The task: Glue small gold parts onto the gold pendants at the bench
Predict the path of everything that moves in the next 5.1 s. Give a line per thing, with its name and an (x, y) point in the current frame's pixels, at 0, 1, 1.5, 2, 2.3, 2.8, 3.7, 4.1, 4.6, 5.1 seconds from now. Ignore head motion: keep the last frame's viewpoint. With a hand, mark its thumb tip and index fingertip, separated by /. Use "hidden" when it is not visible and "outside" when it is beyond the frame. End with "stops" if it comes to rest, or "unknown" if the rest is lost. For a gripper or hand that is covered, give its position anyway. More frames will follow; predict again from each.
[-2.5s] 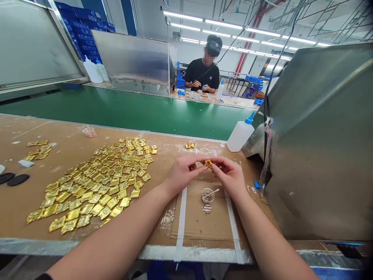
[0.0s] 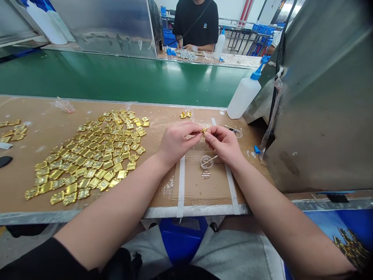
left hand: (201, 132)/(205, 133) (201, 133)/(205, 133) (201, 133)/(205, 132) (201, 132)/(205, 132) (201, 132)/(205, 132) (200, 132)/(205, 130) (202, 130)/(202, 123) (200, 128)/(202, 124) (202, 127)/(203, 122) (209, 131)/(206, 126)
right hand: (203, 133)/(206, 137) (203, 134)/(206, 137) (203, 134)/(206, 137) (203, 134)/(206, 138) (203, 133)/(206, 137) (203, 132)/(205, 136) (208, 128)/(208, 127) (204, 132)/(202, 126) (205, 130)/(201, 128) (209, 127)/(203, 132)

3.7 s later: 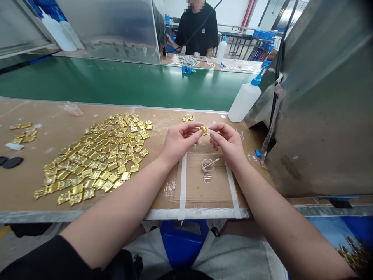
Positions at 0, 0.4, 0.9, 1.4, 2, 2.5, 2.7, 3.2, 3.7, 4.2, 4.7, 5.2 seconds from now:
gold pendant with attached ornament: (204, 131) (203, 132) (204, 131) (208, 131) (198, 131) (188, 135) (191, 133) (193, 134) (214, 131) (207, 130) stops
left hand: (204, 133)/(203, 127) (202, 132)/(203, 128) (203, 131)/(205, 126) (210, 135)/(208, 129) (202, 135)/(199, 132) (190, 137)/(188, 137) (188, 130)/(186, 133) (192, 134)/(193, 134) (210, 134)/(208, 136) (205, 134)/(206, 136) stops
right hand: (209, 131)/(210, 131) (206, 136)/(203, 129) (207, 134)/(202, 131) (210, 131)/(205, 135) (211, 129)/(207, 126) (215, 127)/(210, 127) (215, 128)/(209, 128) (208, 132)/(205, 133) (218, 124)/(207, 131) (210, 127)/(201, 128) (206, 134)/(200, 128) (209, 131)/(201, 128)

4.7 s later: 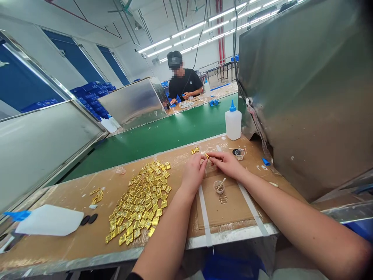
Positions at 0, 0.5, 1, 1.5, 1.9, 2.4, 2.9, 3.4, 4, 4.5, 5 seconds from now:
gold pendant with attached ornament: (206, 156) (207, 156) (206, 154) (206, 156) (207, 160) (208, 156) (209, 157) (211, 161) (212, 165) stops
right hand: (209, 160)/(204, 156) (210, 158)/(204, 157) (210, 157)/(203, 155) (209, 161)/(203, 157) (208, 163)/(204, 161) (210, 157)/(204, 156) (211, 156)/(206, 156) (212, 160)/(205, 160) (212, 165)/(204, 163) stops

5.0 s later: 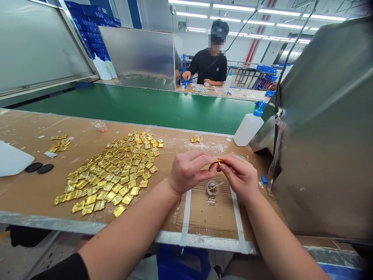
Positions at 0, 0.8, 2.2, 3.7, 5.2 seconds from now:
gold pendant with attached ornament: (219, 165) (209, 147) (199, 142) stops
thin glue applicator stick: (217, 185) (217, 185) (217, 185) (215, 185) (219, 160)
left hand: (214, 164)/(217, 163) (204, 152)/(206, 146) (172, 151)/(169, 143) (211, 165)/(211, 158) (213, 170)/(213, 164)
right hand: (220, 166)/(213, 159) (223, 158)/(219, 150) (219, 160)/(215, 164) (214, 185)/(231, 189) (222, 157)/(231, 170)

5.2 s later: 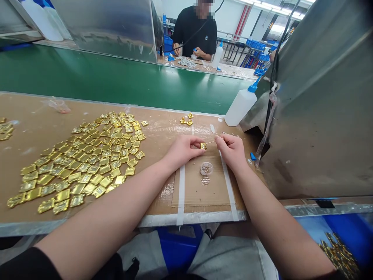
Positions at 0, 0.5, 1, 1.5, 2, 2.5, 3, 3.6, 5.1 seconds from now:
flat rectangular gold pendant: (203, 145) (203, 145) (203, 146) (203, 146) (201, 143) (202, 141) (202, 140) (204, 140) (205, 136)
small gold ornament part: hidden hidden hidden hidden hidden hidden hidden (238, 119) (216, 124)
thin glue applicator stick: (212, 140) (211, 142) (210, 143) (211, 142) (212, 165) stops
left hand: (206, 151)/(205, 145) (207, 151)/(206, 144) (206, 151)/(205, 144) (206, 151)/(206, 144) (207, 147)/(204, 140) (210, 149)/(198, 138) (213, 148)/(201, 137) (208, 146)/(206, 138) (210, 143)/(206, 134)
right hand: (216, 137)/(224, 150) (214, 138)/(224, 149) (213, 140)/(225, 150) (214, 139)/(226, 150) (203, 161)/(220, 167) outside/(361, 213) (366, 175)/(361, 186) (244, 120)/(237, 124) (223, 124)/(215, 125)

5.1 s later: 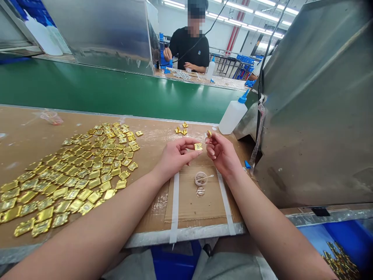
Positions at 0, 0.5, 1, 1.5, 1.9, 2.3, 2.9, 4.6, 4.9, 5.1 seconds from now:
small gold ornament part: (209, 134) (213, 130) (209, 130) (207, 139) (199, 144) (195, 145) (198, 147) hidden (206, 144) (205, 145)
left hand: (203, 153)/(199, 144) (204, 154)/(201, 146) (204, 154)/(201, 146) (203, 153)/(202, 144) (201, 154)/(201, 146) (202, 154)/(200, 148) (200, 155)/(203, 151) unknown
right hand: (215, 134)/(208, 134) (216, 133)/(209, 132) (215, 135)/(205, 129) (209, 138)/(204, 141) (200, 146)/(196, 147) (197, 148)/(194, 147) (199, 156)/(194, 151) unknown

